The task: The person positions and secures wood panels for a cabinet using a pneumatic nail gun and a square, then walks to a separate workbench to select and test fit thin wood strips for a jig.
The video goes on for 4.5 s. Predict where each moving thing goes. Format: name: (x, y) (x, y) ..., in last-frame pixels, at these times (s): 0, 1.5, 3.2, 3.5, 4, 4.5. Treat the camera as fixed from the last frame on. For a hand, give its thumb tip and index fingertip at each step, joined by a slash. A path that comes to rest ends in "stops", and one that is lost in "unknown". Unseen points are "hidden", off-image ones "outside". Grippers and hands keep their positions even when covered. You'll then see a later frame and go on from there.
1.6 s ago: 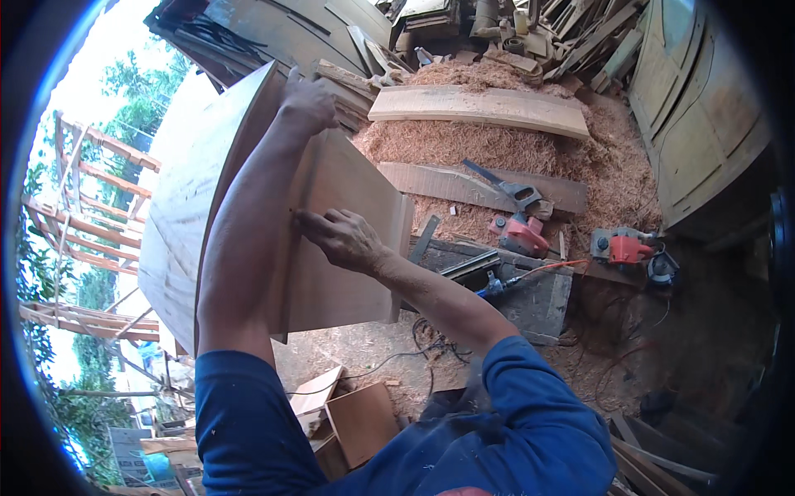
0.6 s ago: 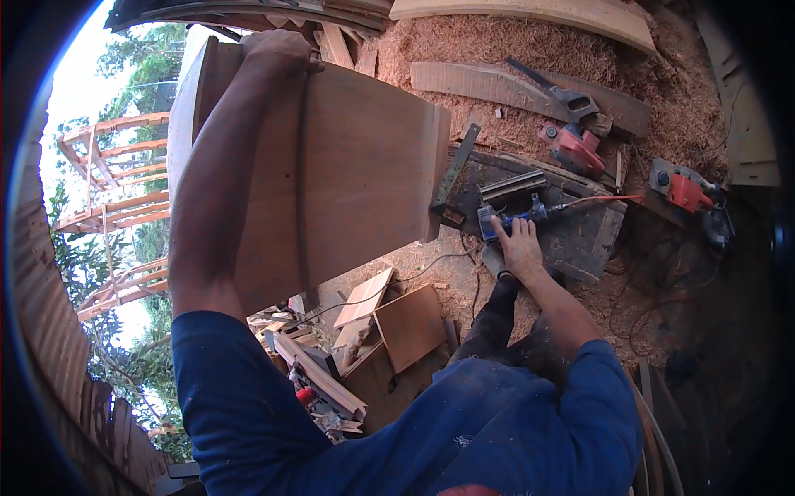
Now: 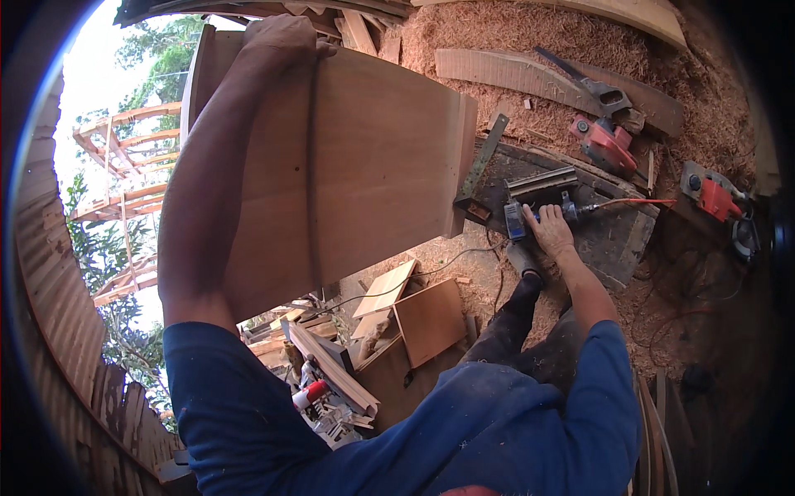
wooden cabinet: (317, 161) (309, 185) stops
blue pneumatic nail gun: (534, 211) (390, 164) (392, 164) (387, 159) (396, 97) (397, 98)
left hand: (332, 51)/(295, 49) (330, 47)/(302, 38) (334, 46)/(312, 35) (328, 57)/(305, 46) (333, 51)/(321, 38) (326, 52)/(315, 41)
right hand: (539, 221)/(526, 202) (411, 191)/(416, 173) (415, 190)/(414, 175) (407, 184)/(409, 168) (412, 131)/(407, 99) (410, 135)/(408, 103)

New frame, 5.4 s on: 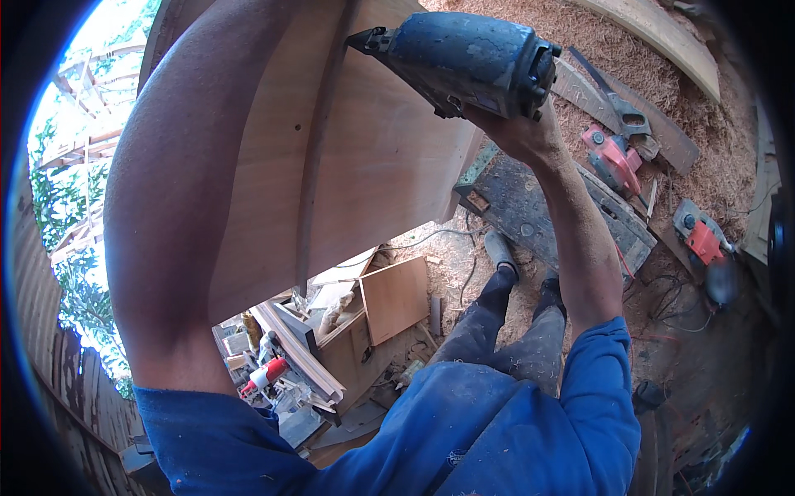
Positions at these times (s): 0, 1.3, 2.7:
wooden cabinet: (311, 146) (314, 99) (311, 87)
blue pneumatic nail gun: (462, 64) outside outside
right hand: (453, 110)/(461, 72) (483, 32)/outside (486, 22)/outside

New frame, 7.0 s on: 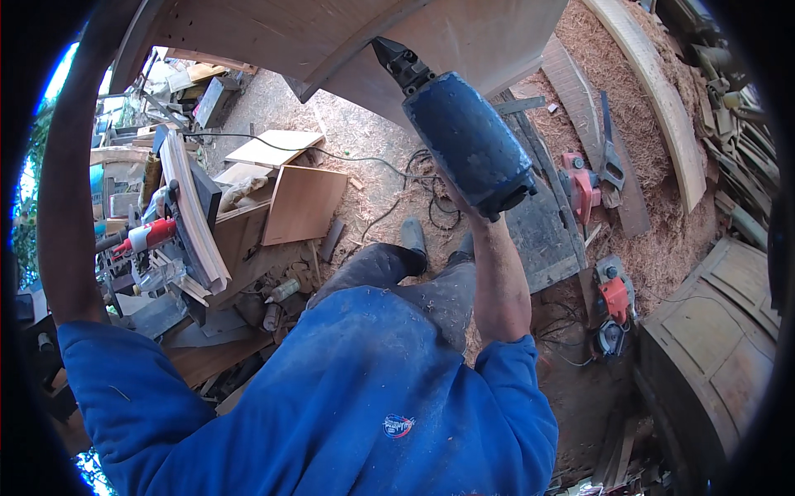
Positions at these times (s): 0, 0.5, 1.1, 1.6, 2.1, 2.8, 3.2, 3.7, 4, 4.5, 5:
blue pneumatic nail gun: (462, 136) (463, 133) (446, 148) (523, 218) (530, 231) (498, 219) stops
right hand: (435, 161)/(453, 122) (437, 159)/(457, 114) (429, 171)/(468, 99) (509, 229)/(524, 199) (512, 232)/(514, 208) (482, 192)/(485, 164) (362, 95)/(407, 26) (337, 120)/(377, 69) (333, 117)/(375, 67) (342, 138)/(362, 97) (329, 141)/(352, 104)

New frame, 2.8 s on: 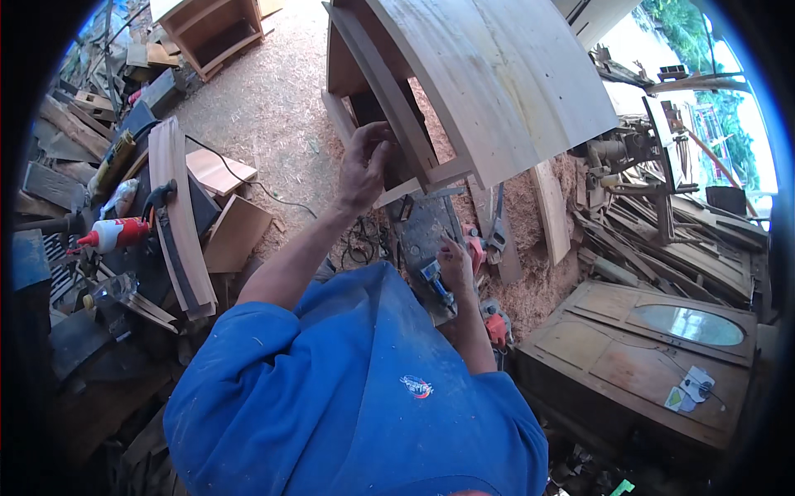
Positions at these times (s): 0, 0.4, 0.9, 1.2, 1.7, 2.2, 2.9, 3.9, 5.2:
wooden cabinet: (460, 87) (458, 107) (465, 129) (461, 120) (471, 81) (471, 68) (461, 60) (466, 76) (375, 57)
metal try square: (468, 208) (468, 208) (468, 208) (468, 208) (468, 208) (468, 208) (468, 208) (468, 208) (441, 205)
left hand: (383, 142)/(387, 130) (450, 167)/(460, 162) (472, 168)/(488, 165) (461, 180)/(483, 155) (492, 176)/(503, 164) (467, 162)/(473, 158) outside outside outside
right hand: (440, 255)/(443, 237) (472, 215)/(497, 193) (441, 215)/(463, 195) (435, 210)/(460, 192) (430, 221)/(450, 205) (418, 219)/(439, 204) (440, 207)/(447, 197) (438, 211)/(461, 196) (422, 223)/(427, 219)

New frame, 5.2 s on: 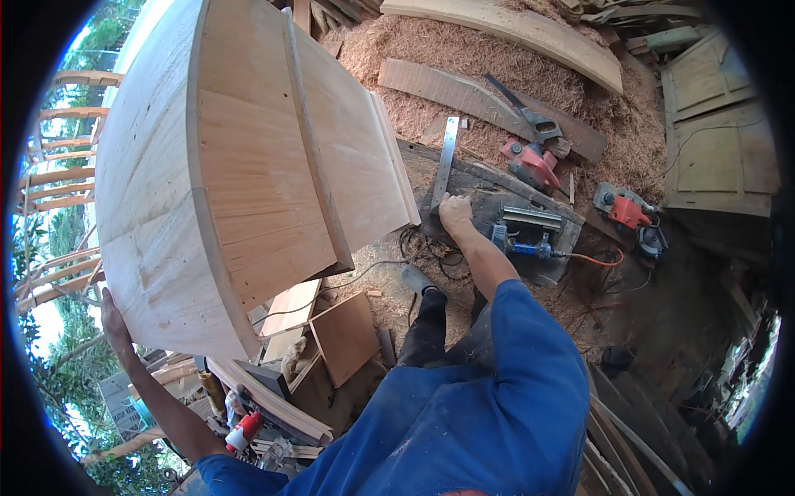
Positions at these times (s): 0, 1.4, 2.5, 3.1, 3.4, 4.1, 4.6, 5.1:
wooden cabinet: (242, 167) (272, 161) (247, 102) (249, 112) (260, 122) (258, 122) (239, 143) (243, 132)
left hand: (104, 291)/(108, 289) (117, 307)/(111, 304) (123, 261)/(127, 254) (144, 301)/(147, 297) (142, 309)/(144, 312) (146, 309)/(147, 306) (167, 337)/(172, 341) (169, 333)/(186, 328)
right hand: (447, 205)/(450, 193) (326, 25)/(338, 6) (204, 46)/outside outside outside (202, 41)/(242, 25) (177, 42)/(196, 34) outside/(221, 1)

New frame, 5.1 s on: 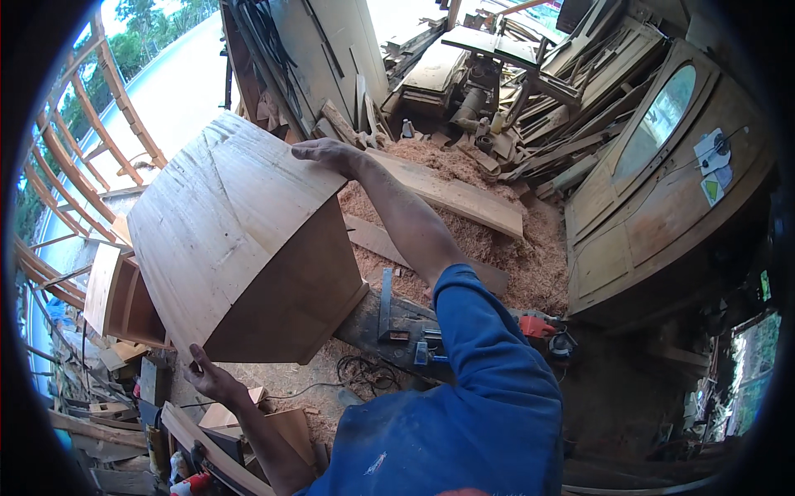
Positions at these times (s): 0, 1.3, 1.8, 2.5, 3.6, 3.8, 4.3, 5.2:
bunch of thin wood strips: outside outside outside outside hidden hidden hidden (316, 431)
left hand: (190, 345)/(193, 354) outside outside outside outside outside outside (370, 450)/(367, 403)
right hand: (291, 151)/(289, 154) (407, 350)/(408, 351) (382, 391)/(383, 389) (374, 398)/(371, 394) (362, 420)/(360, 415) (350, 441)/(349, 434) outside (421, 426)/(407, 415)

